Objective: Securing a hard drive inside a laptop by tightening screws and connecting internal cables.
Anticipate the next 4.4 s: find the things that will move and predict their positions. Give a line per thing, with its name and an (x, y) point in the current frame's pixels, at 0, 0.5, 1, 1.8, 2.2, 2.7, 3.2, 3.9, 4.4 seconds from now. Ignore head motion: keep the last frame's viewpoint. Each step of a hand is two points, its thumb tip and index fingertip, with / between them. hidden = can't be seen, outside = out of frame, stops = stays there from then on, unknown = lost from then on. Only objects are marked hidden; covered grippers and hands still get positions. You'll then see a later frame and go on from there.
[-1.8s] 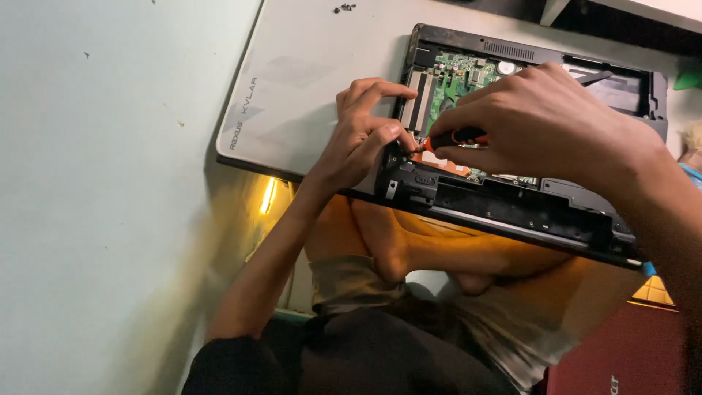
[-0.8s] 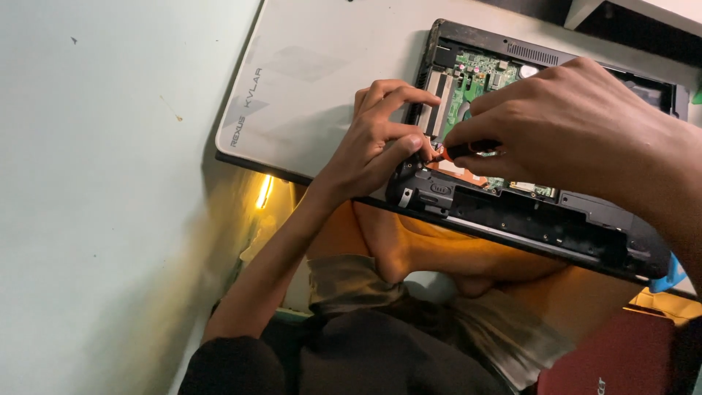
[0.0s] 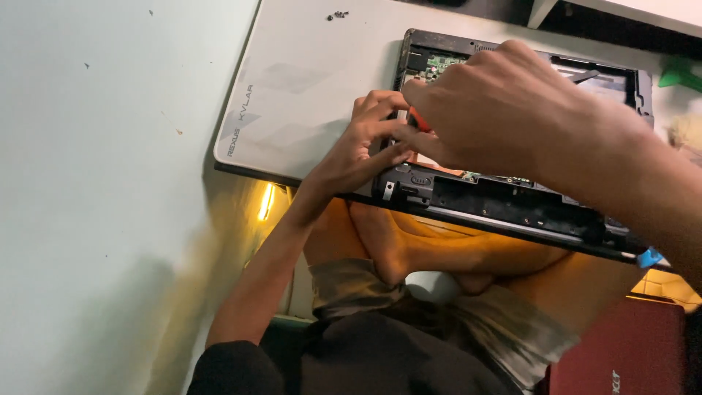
orange and black screwdriver: (420, 123) (417, 135) (414, 147) (424, 144) (428, 132) (419, 140) (421, 157) (419, 154) (416, 150)
left hand: (414, 153)/(421, 151) (425, 180)/(419, 140) (430, 176)/(425, 121) (422, 176)/(423, 154) (406, 157)/(427, 137) (419, 163)/(424, 144) (393, 145)/(404, 156) (386, 138)/(410, 156) (385, 136)/(410, 158)
right hand: (394, 131)/(449, 117) (408, 108)/(421, 108) (394, 118)/(463, 126) (403, 146)/(476, 143) (477, 128)/(459, 118) (405, 146)/(422, 100) (446, 150)/(458, 147) (453, 144)/(450, 149) (437, 156)/(449, 155)

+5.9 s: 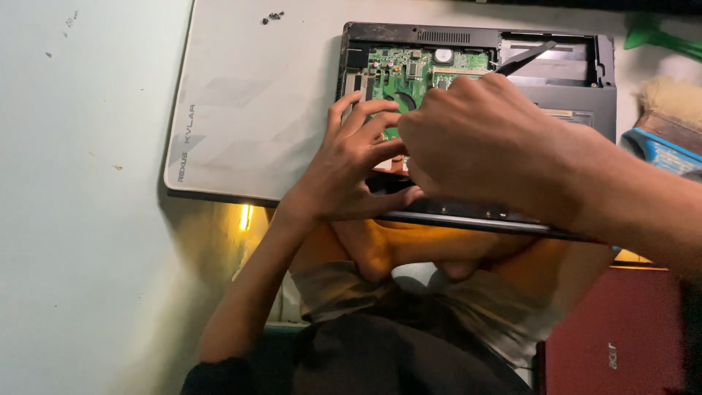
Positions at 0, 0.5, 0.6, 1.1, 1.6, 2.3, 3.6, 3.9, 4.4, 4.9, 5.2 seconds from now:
orange and black screwdriver: hidden hidden hidden hidden (438, 157) (420, 165) (423, 166) hidden hidden hidden (436, 161)
left hand: (417, 192)/(419, 146) (435, 209)/(429, 138) (412, 178)/(429, 145) (422, 176)/(429, 142) (397, 160)/(420, 148) (408, 170)/(407, 168) (401, 169)/(415, 161) (405, 167)/(410, 176) (404, 169)/(409, 169) (406, 170)/(408, 175) (404, 171)/(408, 175)
right hand: (432, 151)/(451, 152) (430, 145)/(422, 139) (380, 176)/(431, 146) (418, 150)/(451, 142) (477, 173)/(436, 151) (445, 156)/(464, 156) (420, 163)/(451, 132) (446, 159)/(476, 159) (407, 157)/(483, 149) (408, 162)/(473, 145) (437, 163)/(479, 146)

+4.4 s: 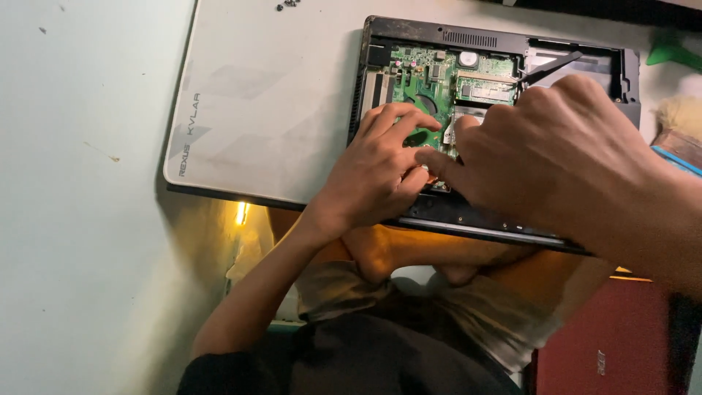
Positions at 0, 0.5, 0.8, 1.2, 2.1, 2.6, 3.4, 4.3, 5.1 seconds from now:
orange and black screwdriver: hidden hidden (461, 162) (462, 167) hidden hidden (654, 114) (651, 126) (651, 126)
left hand: (423, 167)/(426, 167) (426, 169)/(426, 174) (423, 170)/(426, 173) (420, 170)/(428, 172) (424, 168)/(423, 164) (421, 165)/(414, 164) (435, 170)/(446, 158) (436, 171)/(444, 151) (439, 186)/(452, 160)
right hand: (429, 155)/(508, 151) (428, 160)/(496, 146) (458, 163)/(504, 147) (458, 166)/(496, 156) (492, 180)/(472, 165) (489, 191)/(469, 181) (648, 127)/(662, 101) (473, 150)/(476, 149) (480, 156)/(477, 144)

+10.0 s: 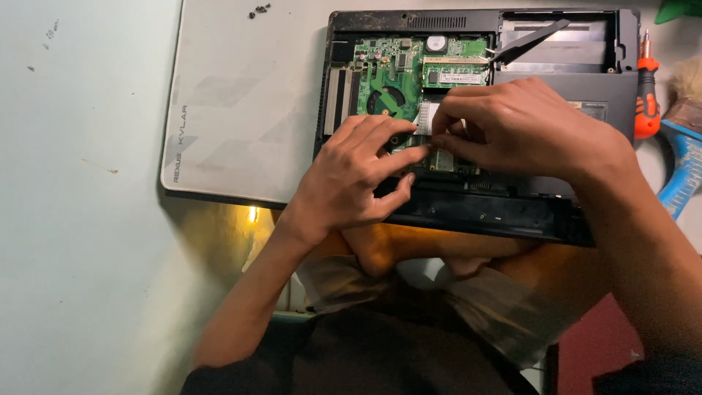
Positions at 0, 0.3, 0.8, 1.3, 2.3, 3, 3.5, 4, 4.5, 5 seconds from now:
right hand: (457, 142)/(447, 133) (457, 144)/(449, 134) (452, 142)/(448, 133) (447, 140)/(440, 134) (459, 143)/(453, 133) (454, 140)/(447, 133) (454, 143)/(451, 134) (461, 144)/(457, 136) (460, 145)/(467, 139) (458, 142)/(468, 141)

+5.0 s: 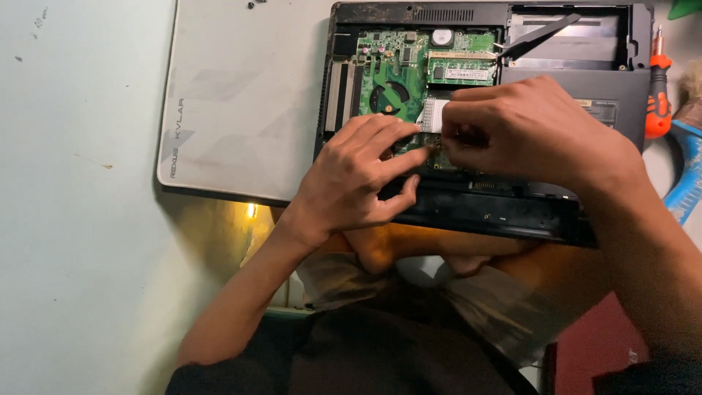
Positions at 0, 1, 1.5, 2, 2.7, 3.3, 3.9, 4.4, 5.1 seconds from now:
left hand: (413, 177)/(420, 152) (422, 183)/(426, 151) (411, 175)/(418, 151) (409, 175)/(416, 166) (412, 165)/(422, 150) (420, 148)/(426, 139) (403, 158)/(415, 141) (411, 165)/(426, 153) (411, 165)/(428, 157)
right hand: (460, 141)/(470, 140) (465, 147)/(481, 144) (463, 140)/(461, 129) (466, 139)/(459, 125) (472, 169)/(463, 157) (455, 169)/(445, 149) (454, 170)/(449, 164) stops

